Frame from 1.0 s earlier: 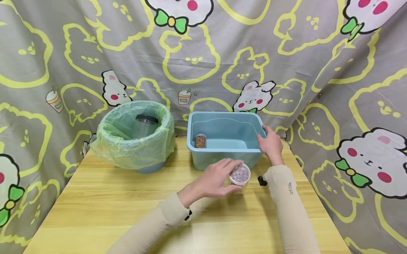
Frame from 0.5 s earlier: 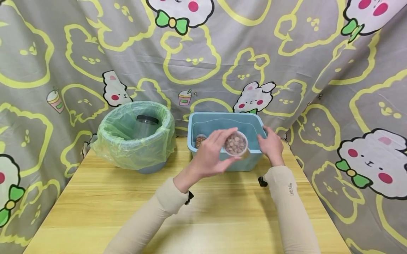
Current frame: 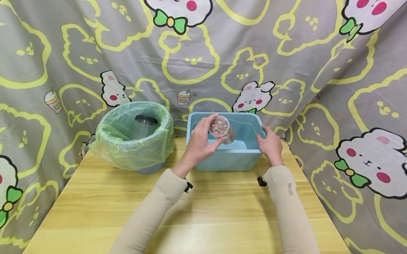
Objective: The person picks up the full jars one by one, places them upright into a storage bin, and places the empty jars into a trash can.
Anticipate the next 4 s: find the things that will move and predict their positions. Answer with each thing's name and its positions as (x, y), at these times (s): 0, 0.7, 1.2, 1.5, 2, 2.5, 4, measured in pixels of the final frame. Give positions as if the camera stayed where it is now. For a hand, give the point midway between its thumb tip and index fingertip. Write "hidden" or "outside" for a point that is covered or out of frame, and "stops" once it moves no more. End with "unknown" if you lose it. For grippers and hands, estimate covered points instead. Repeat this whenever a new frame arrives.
clear jar of nuts with translucent lid: (222, 130) (219, 135) (219, 140) (219, 141) (217, 141) (216, 142) (220, 143)
left hand: (223, 126) (221, 132) (221, 138) (223, 138) (222, 140) (221, 140) (216, 141)

